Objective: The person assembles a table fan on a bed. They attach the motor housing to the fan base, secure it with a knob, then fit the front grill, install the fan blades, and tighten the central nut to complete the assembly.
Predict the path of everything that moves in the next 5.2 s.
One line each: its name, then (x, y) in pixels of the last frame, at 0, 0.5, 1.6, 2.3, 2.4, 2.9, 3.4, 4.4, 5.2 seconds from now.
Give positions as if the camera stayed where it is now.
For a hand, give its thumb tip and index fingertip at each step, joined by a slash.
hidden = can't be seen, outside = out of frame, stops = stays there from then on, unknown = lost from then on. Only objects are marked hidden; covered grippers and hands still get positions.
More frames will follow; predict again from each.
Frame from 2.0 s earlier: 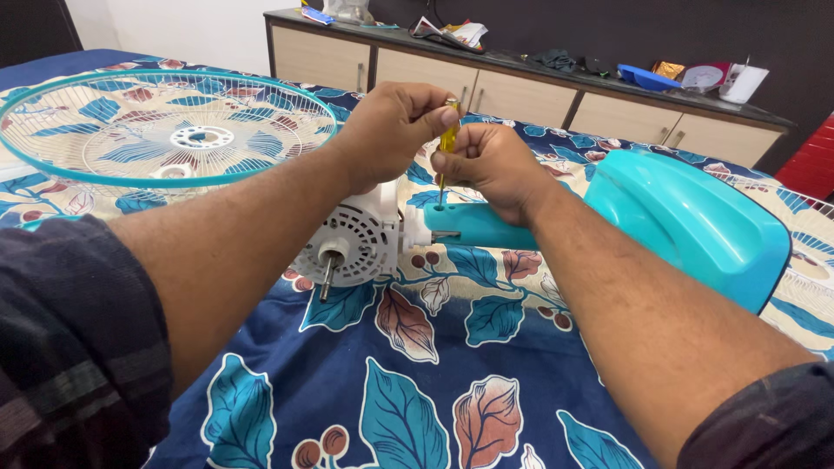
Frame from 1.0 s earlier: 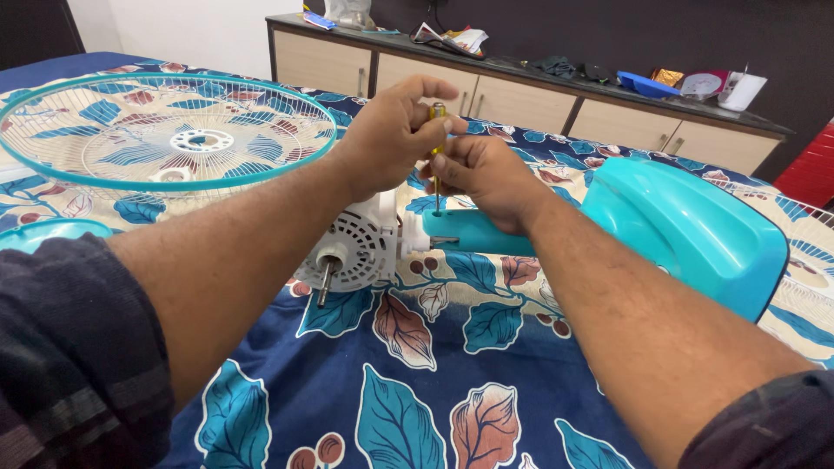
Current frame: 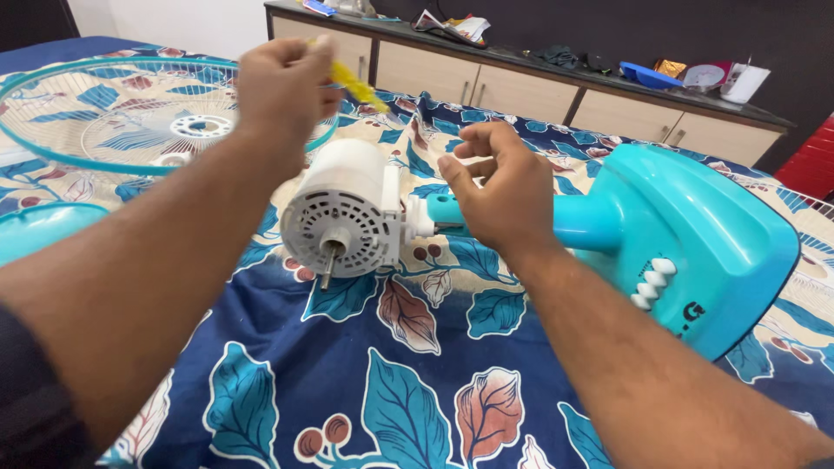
yellow-handled screwdriver: (365, 94) (251, 276) (226, 318) (226, 318) (226, 318) (226, 318) hidden hidden hidden
small white locking knob: hidden hidden (242, 142) (528, 160) (518, 151) (511, 142) (520, 126) (456, 178) (455, 181)
teal fan base with white motor housing: (576, 221) (576, 221) (576, 221) (573, 226) (572, 226) (575, 206) (579, 193) (568, 180) (570, 176)
left hand: (328, 39)/(329, 51) (249, 237)/(234, 228) (240, 165)/(230, 145) (451, 230)/(452, 153) (446, 247)/(430, 198) (453, 241)/(418, 202) (456, 244)/(415, 194) (459, 230)/(412, 192) (457, 235)/(405, 196)
right hand: (445, 161)/(463, 139) (230, 300)/(240, 277) (260, 195)/(294, 194) (534, 162)/(529, 179) (520, 156)/(528, 163) (512, 154)/(531, 150) (510, 135)/(522, 131) (454, 185)/(456, 166) (468, 166)/(478, 145)

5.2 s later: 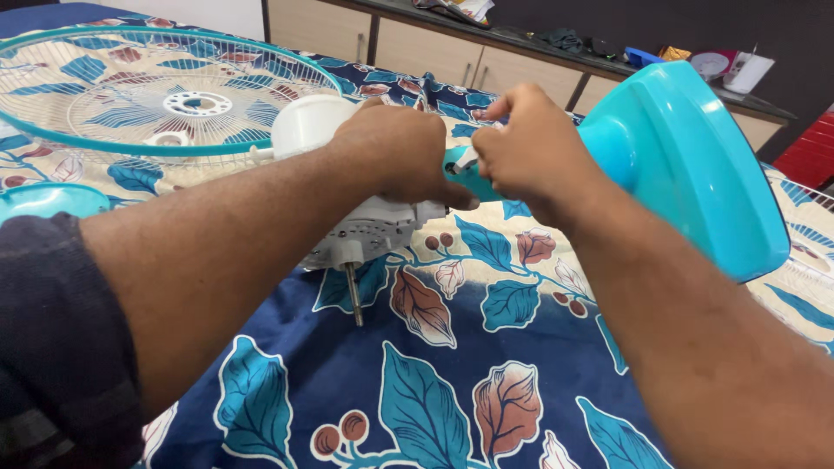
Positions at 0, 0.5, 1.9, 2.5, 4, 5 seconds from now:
right hand: (482, 141)/(491, 121) (473, 130)/(490, 113) (463, 169)/(471, 150) (472, 175)/(462, 149) (481, 137)/(485, 116) (465, 144)/(487, 132)

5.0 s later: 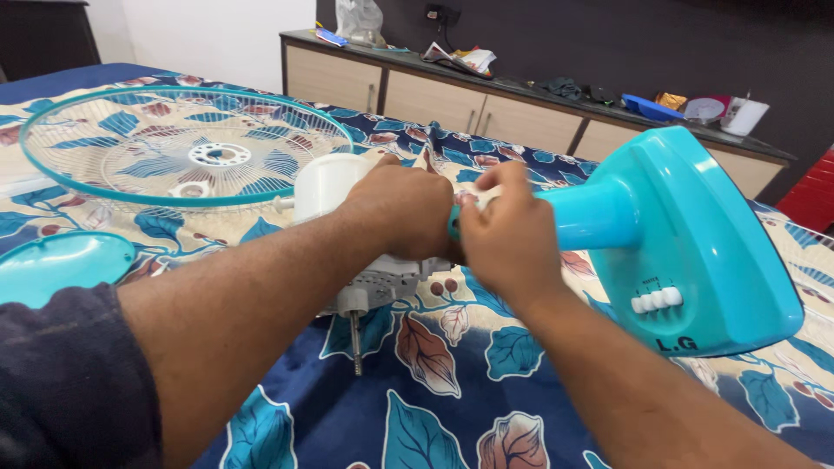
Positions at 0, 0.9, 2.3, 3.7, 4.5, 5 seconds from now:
small white locking knob: (477, 199) (484, 213) (470, 218) (473, 217) (478, 220) (473, 210)
right hand: (463, 197)/(484, 185) (457, 207)/(485, 219) (479, 238)/(469, 203) (459, 240)/(460, 205) (496, 198)/(514, 212) (462, 225)/(490, 237)

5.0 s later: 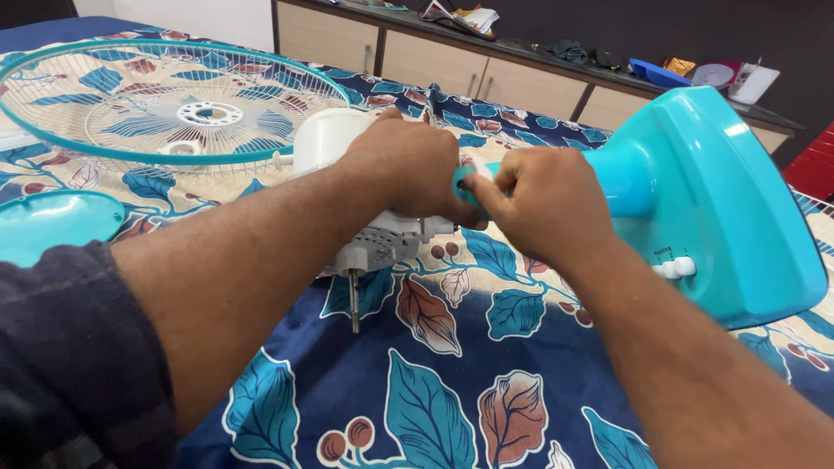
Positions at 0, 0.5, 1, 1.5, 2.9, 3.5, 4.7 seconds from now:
teal fan base with white motor housing: (609, 180) (610, 181) (616, 177) (605, 183) (613, 179) (601, 189) (592, 200)
left hand: (476, 233)/(422, 191) (476, 233)/(425, 190) (478, 235)/(428, 191) (474, 231)/(420, 193) (477, 238)/(420, 193) (475, 226)/(422, 190) (502, 179)/(499, 142)
right hand: (467, 184)/(496, 197) (471, 188)/(476, 162) (497, 163)/(489, 124) (466, 181)/(483, 170) (472, 179)/(476, 158) (524, 185)/(543, 192) (503, 261)/(532, 189)

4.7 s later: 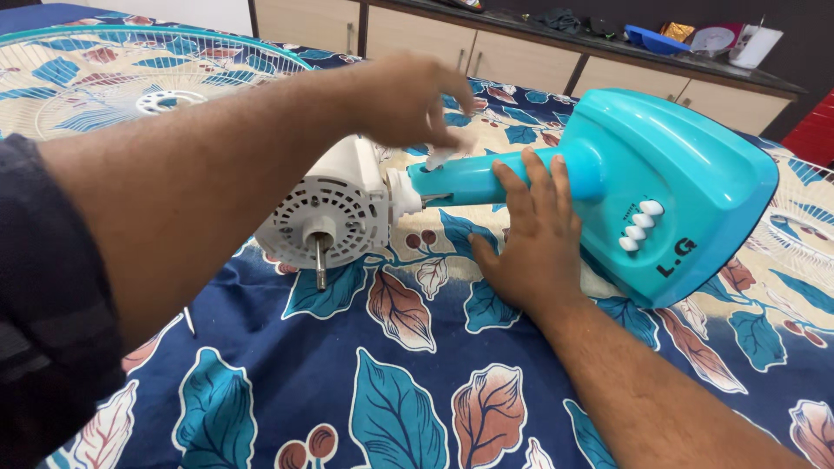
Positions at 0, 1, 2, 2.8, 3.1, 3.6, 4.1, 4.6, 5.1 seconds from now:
left hand: (466, 157)/(464, 118) (441, 147)/(431, 122) (451, 166)/(451, 143) (436, 161)/(427, 141) (442, 142)/(442, 126) (438, 162)/(421, 153) (427, 152)/(453, 145) (436, 168)/(446, 156) (436, 135)/(444, 148)

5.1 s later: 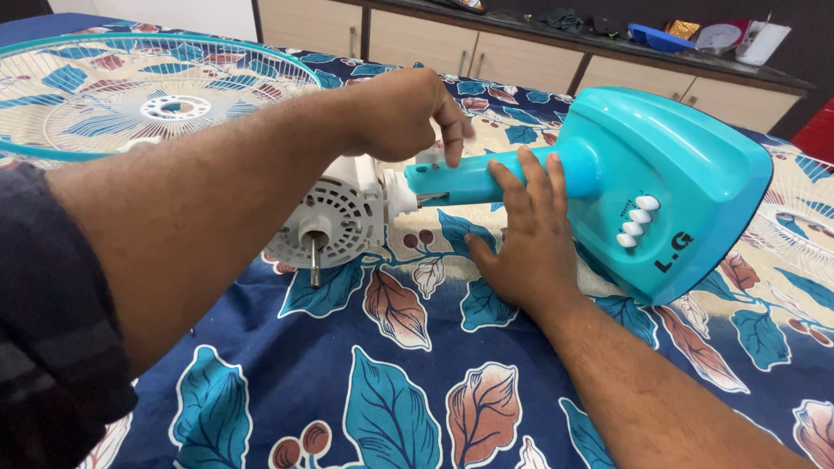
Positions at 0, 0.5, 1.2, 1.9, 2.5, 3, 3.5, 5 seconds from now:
teal fan base with white motor housing: (560, 172) (562, 172) (559, 170) (562, 172) (556, 171) (556, 172) (549, 174) (543, 172)
left hand: (430, 136)/(439, 150) (409, 141)/(456, 138) (427, 160)/(453, 167) (431, 158)/(418, 149) (427, 167)/(413, 154) (382, 138)/(425, 107) (342, 134)/(336, 126) (338, 132)/(333, 124)
right hand: (471, 242)/(494, 166) (472, 241)/(495, 166) (469, 242)/(493, 167) (471, 242)/(495, 167) (468, 243)/(490, 167) (475, 228)/(492, 165) (430, 158)/(444, 150) (455, 137)/(450, 126)

